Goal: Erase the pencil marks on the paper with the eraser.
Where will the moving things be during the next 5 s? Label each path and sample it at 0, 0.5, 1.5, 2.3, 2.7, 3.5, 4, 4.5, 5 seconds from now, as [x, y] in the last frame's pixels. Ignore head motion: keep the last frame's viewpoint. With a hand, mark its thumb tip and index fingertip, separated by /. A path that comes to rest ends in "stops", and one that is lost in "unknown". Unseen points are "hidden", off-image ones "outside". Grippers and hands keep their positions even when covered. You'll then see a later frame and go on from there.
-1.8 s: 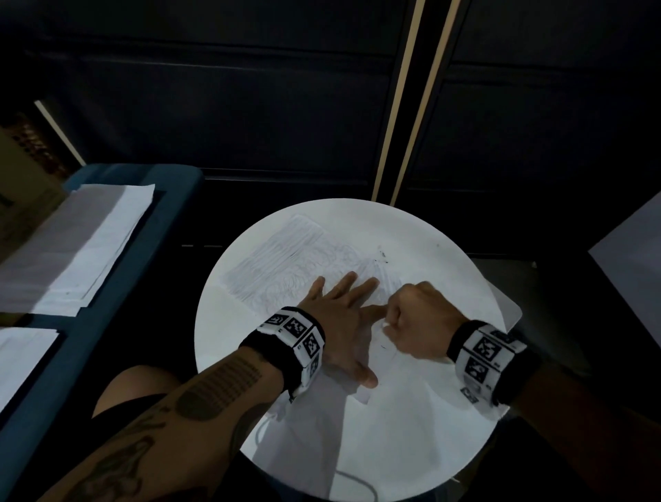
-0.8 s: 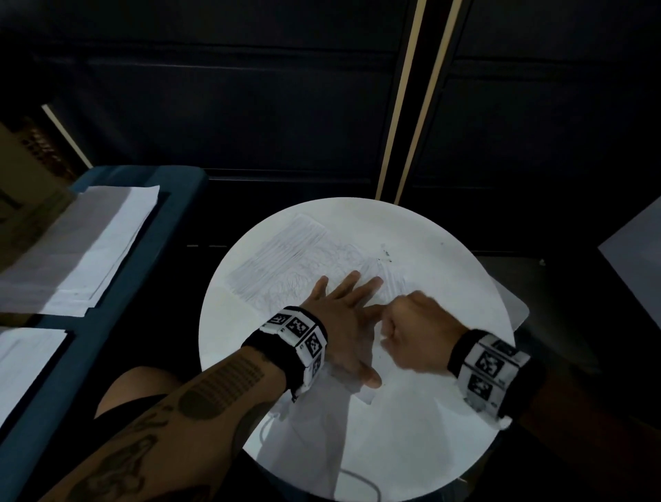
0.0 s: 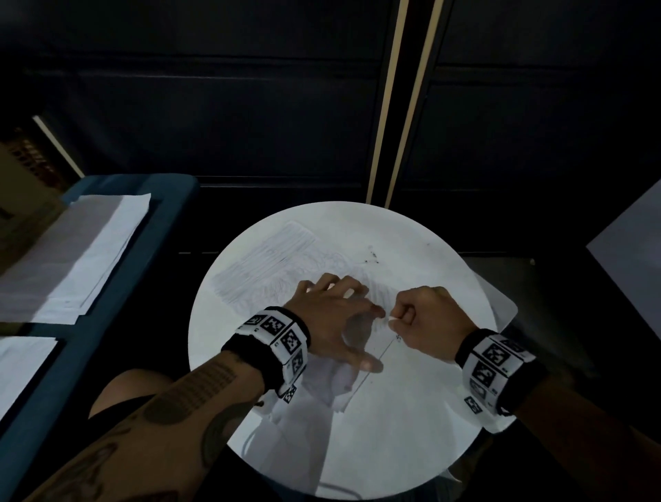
small white eraser: [389, 320] [390, 318] [392, 313] [384, 326] hidden hidden hidden [412, 293] [396, 310]
left hand: [377, 369]/[384, 306] [371, 371]/[385, 305] [367, 380]/[390, 302] [365, 380]/[389, 303] [365, 380]/[387, 304] [365, 381]/[388, 303] [365, 380]/[384, 306] [363, 382]/[392, 294] [362, 378]/[393, 291]
right hand: [397, 323]/[404, 326] [374, 343]/[383, 350] [395, 320]/[403, 324] [387, 329]/[399, 336] [385, 334]/[399, 341] [382, 338]/[393, 343] [381, 331]/[392, 331] [413, 294]/[424, 301] [396, 314]/[408, 321]

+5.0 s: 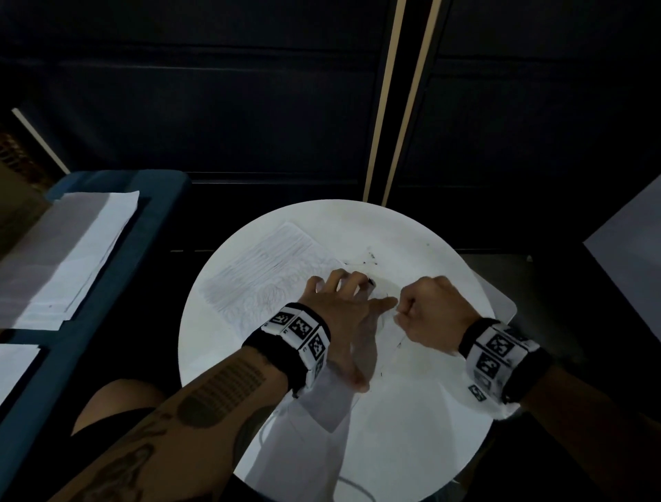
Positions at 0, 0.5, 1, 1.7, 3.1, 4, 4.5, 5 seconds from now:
pencil-marked sheet of paper: [297, 301] [298, 302] [298, 301] [297, 305] [300, 315] [298, 300] stops
small white eraser: [396, 315] [406, 301] [393, 318] [393, 314] [379, 338] [382, 353] [373, 330] [374, 333]
left hand: [360, 386]/[393, 294] [360, 386]/[392, 293] [362, 385]/[393, 292] [363, 387]/[392, 292] [362, 372]/[370, 304] [365, 361]/[380, 292] stops
right hand: [396, 318]/[409, 326] [408, 305]/[422, 312] [396, 323]/[410, 333] [396, 317]/[408, 324] [384, 338]/[384, 340] [388, 352]/[398, 368] [380, 330]/[386, 344] [384, 333]/[391, 349]

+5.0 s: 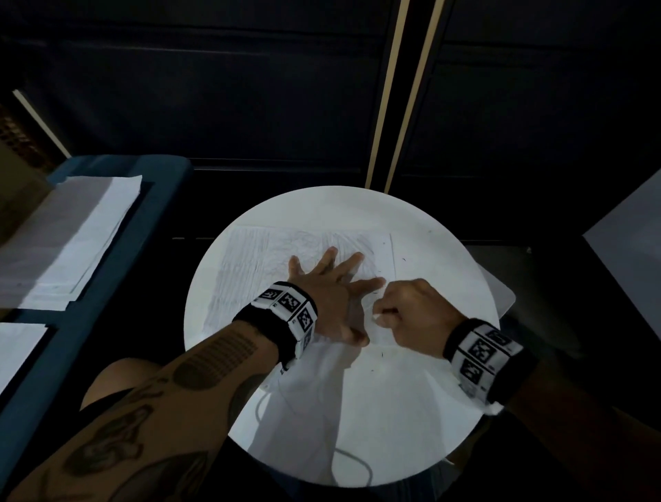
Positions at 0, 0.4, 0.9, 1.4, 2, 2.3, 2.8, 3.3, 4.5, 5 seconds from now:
small white eraser: [376, 316] [369, 313] [367, 310] [368, 315] [372, 330] [379, 303] [372, 319] [365, 336] [371, 316] [363, 337]
left hand: [368, 343]/[382, 277] [367, 343]/[381, 277] [367, 343]/[380, 277] [367, 345]/[382, 277] [367, 344]/[380, 277] [359, 353]/[384, 283] [367, 363]/[379, 284] stops
right hand: [385, 316]/[392, 331] [381, 311]/[388, 322] [380, 312]/[387, 327] [383, 316]/[393, 331] [388, 328]/[393, 345] [384, 304]/[383, 310] [377, 324]/[377, 316] [373, 336]/[384, 348] [378, 315]/[396, 326] [373, 337]/[387, 349]

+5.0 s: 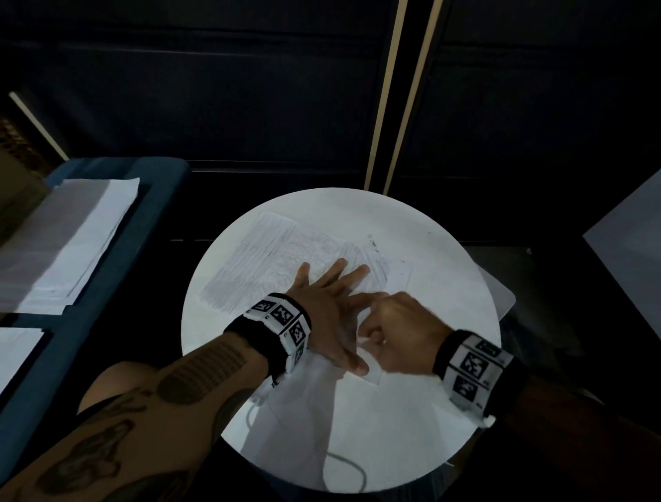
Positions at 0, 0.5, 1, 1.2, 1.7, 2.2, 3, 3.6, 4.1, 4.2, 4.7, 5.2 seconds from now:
pencil-marked sheet of paper: [306, 290] [306, 290] [307, 289] [306, 290] [302, 299] [302, 297] [302, 297] [298, 310] stops
small white eraser: [362, 341] [369, 328] [369, 331] [369, 337] [381, 317] [375, 325] [371, 321] [370, 329] [372, 340] [380, 319] [374, 339] [384, 318]
left hand: [363, 371]/[382, 290] [364, 373]/[382, 290] [363, 371]/[382, 290] [364, 372]/[383, 290] [367, 380]/[383, 288] [366, 372]/[386, 291] [369, 371]/[382, 292] [356, 394]/[375, 305] [360, 382]/[383, 291] stops
right hand: [372, 341]/[386, 353] [376, 329]/[393, 341] [378, 328]/[397, 340] [377, 341]/[395, 353] [382, 319]/[382, 323] [379, 328]/[387, 334] [372, 324]/[384, 326] [372, 334]/[381, 337] [375, 342]/[383, 346] [383, 321]/[392, 324] [380, 343]/[391, 345] [385, 321]/[394, 321]

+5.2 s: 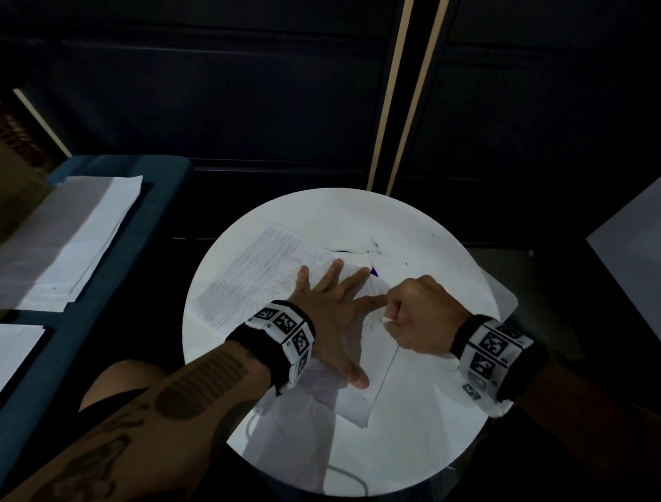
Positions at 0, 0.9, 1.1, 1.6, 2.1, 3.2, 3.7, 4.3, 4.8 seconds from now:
pencil-marked sheet of paper: [299, 309] [293, 306] [293, 305] [293, 306] [294, 306] [294, 304] [294, 303] [294, 304] [294, 284]
small white eraser: [386, 320] [380, 325] [389, 305] [378, 323] [383, 313] [384, 316] [397, 284] [385, 306] [408, 285]
left hand: [363, 384]/[389, 292] [370, 369]/[388, 291] [370, 367]/[389, 289] [370, 367]/[388, 289] [370, 367]/[387, 289] [368, 367]/[385, 280] [369, 366]/[386, 281] [370, 367]/[387, 281] [380, 341]/[384, 281]
right hand: [387, 322]/[397, 323] [387, 328]/[394, 334] [391, 309]/[394, 311] [382, 329]/[392, 334] [386, 318]/[395, 320] [390, 318]/[400, 324] [399, 290]/[409, 294] [389, 308]/[398, 316] [408, 289]/[411, 289]

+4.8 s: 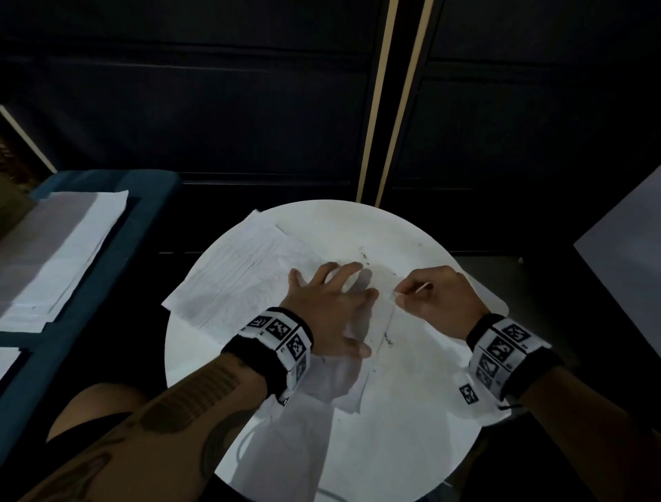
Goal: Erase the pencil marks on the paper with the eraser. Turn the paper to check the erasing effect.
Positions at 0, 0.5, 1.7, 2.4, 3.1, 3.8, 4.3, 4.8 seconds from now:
pencil-marked sheet of paper: [281, 298] [293, 302] [301, 300] [308, 305] [338, 249] [305, 209] [267, 253] [275, 267]
small white eraser: [397, 296] [415, 297] [439, 317] hidden hidden hidden hidden hidden
left hand: [369, 354]/[373, 292] [408, 300]/[399, 299] [414, 282]/[388, 301] [262, 282]/[197, 258] [319, 182]/[305, 179] [246, 146]/[240, 155] [197, 250]/[188, 258] [203, 259]/[200, 264]
right hand: [397, 300]/[400, 301] [418, 301]/[417, 296] [443, 304]/[462, 339] [406, 336]/[383, 316] [437, 324]/[434, 315] [425, 296]/[418, 292] [402, 320]/[406, 318] [407, 313]/[411, 309]

